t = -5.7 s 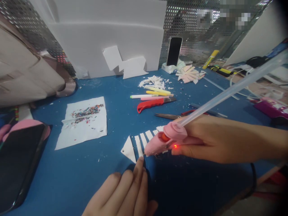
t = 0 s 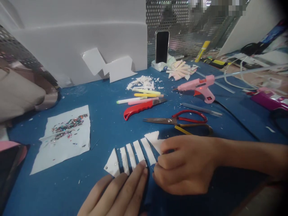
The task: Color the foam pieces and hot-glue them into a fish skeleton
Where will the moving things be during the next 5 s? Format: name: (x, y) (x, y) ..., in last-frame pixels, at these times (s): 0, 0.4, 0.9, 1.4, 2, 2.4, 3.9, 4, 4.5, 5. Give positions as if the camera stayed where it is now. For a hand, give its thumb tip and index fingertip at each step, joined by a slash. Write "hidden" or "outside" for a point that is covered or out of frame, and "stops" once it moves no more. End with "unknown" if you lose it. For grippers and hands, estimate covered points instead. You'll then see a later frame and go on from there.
left hand: (148, 203)/(145, 172) (144, 204)/(144, 174) (145, 200)/(143, 171) (144, 199)/(143, 171) (146, 201)/(145, 170) (151, 205)/(149, 173) (167, 197)/(160, 162) (168, 197)/(160, 162) (165, 194)/(158, 161) (167, 195)/(161, 164)
right hand: (163, 184)/(163, 179) (165, 192)/(164, 184) (154, 166)/(156, 167) (156, 159)/(158, 160) (166, 151)/(165, 153) (167, 153)/(166, 154) (170, 153)/(169, 153) (170, 151)/(169, 152) (210, 141)/(207, 140) (201, 97)/(202, 93)

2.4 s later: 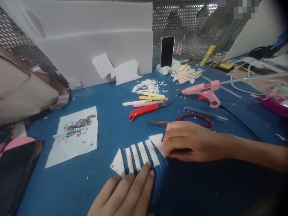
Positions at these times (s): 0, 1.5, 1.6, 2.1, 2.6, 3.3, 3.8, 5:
pink hot glue gun: (205, 90) (205, 90) (205, 90) (205, 90) (206, 91) (172, 117) (153, 127) (154, 128)
left hand: (155, 203)/(153, 174) (170, 197)/(164, 163) (171, 197)/(164, 163) (168, 194)/(161, 162) (170, 196)/(165, 165) (165, 194)/(162, 165) stops
right hand: (171, 155)/(170, 156) (174, 155)/(173, 155) (174, 153)/(173, 155) (214, 145)/(211, 144) (206, 101)/(207, 97) (179, 122)/(186, 123) (167, 132)/(168, 131) (168, 133)/(170, 129)

